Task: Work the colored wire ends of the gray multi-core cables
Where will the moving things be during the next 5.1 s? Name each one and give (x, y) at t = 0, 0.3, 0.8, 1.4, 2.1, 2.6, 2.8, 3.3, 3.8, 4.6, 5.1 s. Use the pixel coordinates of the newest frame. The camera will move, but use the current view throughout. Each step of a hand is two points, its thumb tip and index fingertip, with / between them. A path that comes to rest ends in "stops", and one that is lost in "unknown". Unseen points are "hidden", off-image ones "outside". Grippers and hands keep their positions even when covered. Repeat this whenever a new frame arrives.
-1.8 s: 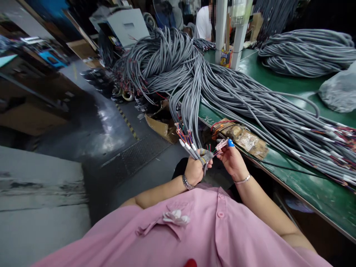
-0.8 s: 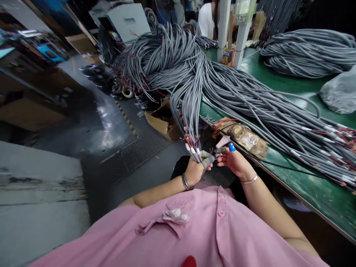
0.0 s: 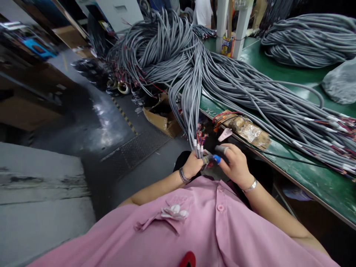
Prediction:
bunch of gray cables with colored wire ends: (197, 148) (195, 147) (192, 146) (191, 144) (193, 147) (191, 146) (191, 145) (194, 147) (195, 148) (196, 137) (201, 133)
left hand: (212, 159)/(211, 161) (212, 156)/(211, 157) (210, 154)/(208, 157) (208, 152)/(206, 155) (211, 155)/(208, 157) (209, 152)/(207, 154) (209, 151)/(207, 153) (211, 154)/(208, 156) (212, 155)/(209, 157) (213, 152)/(211, 153) (217, 148)/(215, 149)
right hand: (218, 158)/(217, 152) (216, 154)/(216, 152) (211, 150)/(211, 151) (209, 150)/(210, 150) (212, 152)/(213, 153) (213, 153)/(215, 155) (213, 153)/(214, 156) (211, 150)/(213, 152) (210, 151)/(213, 153) (230, 135)/(222, 140) (232, 132)/(224, 136)

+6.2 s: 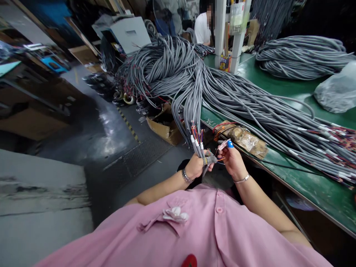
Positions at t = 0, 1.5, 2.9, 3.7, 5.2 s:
bunch of gray cables with colored wire ends: (197, 145) (199, 145) (198, 150) (199, 146) (197, 154)
right hand: (229, 142)/(222, 145) (231, 140)/(223, 145) (233, 142)/(224, 145) (231, 142)/(223, 145) (214, 158)/(215, 160)

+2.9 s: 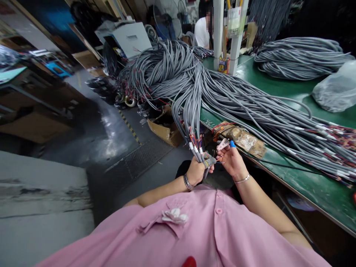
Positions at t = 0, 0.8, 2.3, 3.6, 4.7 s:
bunch of gray cables with colored wire ends: (197, 150) (199, 147) (196, 154) (201, 156) (198, 146)
right hand: (232, 142)/(223, 145) (230, 142)/(222, 145) (213, 158)/(214, 160) (215, 160)/(216, 153) (230, 143)/(222, 147)

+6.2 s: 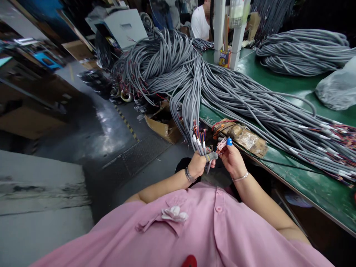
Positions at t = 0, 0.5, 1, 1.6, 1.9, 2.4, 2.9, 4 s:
bunch of gray cables with colored wire ends: (199, 145) (194, 149) (197, 146) (193, 147) (196, 146) (198, 146) (200, 147) (194, 156)
left hand: (217, 154)/(213, 158) (213, 157)/(210, 160) (216, 153)/(213, 156) (211, 152)/(209, 155) (213, 150)/(210, 153) (214, 150)/(212, 154) (216, 150)/(213, 154) (211, 161)/(207, 164)
right hand: (229, 140)/(222, 144) (229, 141)/(222, 144) (230, 139)/(223, 142) (232, 139)/(222, 143) (229, 140)/(223, 144) (228, 141)/(223, 141) (229, 141)/(223, 141) (215, 160)/(215, 160)

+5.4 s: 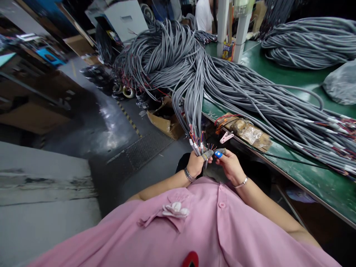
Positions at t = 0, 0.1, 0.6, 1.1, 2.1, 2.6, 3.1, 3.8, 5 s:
bunch of gray cables with colored wire ends: (196, 148) (196, 147) (198, 141) (200, 141) (203, 151) (196, 156) (195, 163) (168, 156) (203, 155)
left hand: (212, 152)/(211, 154) (212, 151)/(211, 153) (217, 145)/(214, 149) (219, 146)/(216, 150) (217, 153)/(221, 155) (210, 165)/(209, 168) unknown
right hand: (217, 153)/(217, 154) (217, 154)/(218, 155) (235, 134)/(226, 139) (235, 134)/(226, 139) (234, 155)/(233, 154) (211, 163)/(211, 154) (223, 165)/(223, 168) (220, 172)/(221, 174) (215, 157)/(216, 156)

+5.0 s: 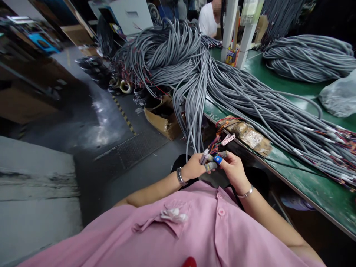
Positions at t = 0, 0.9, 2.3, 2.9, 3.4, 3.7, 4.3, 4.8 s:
bunch of gray cables with colored wire ends: (204, 156) (198, 149) (199, 150) (197, 148) (200, 138) stops
left hand: (218, 167)/(214, 167) (216, 159)/(212, 165) (216, 160)/(213, 167) (214, 158)/(212, 163) (217, 151)/(214, 157) (220, 152)/(217, 155) (221, 154)/(217, 157) (221, 150)/(218, 155)
right hand: (217, 159)/(217, 158) (215, 155)/(213, 154) (215, 155)/(215, 157) (217, 155)/(216, 154) (239, 138)/(227, 143) (235, 135)/(227, 140) (239, 135)/(226, 142) (236, 136)/(227, 141)

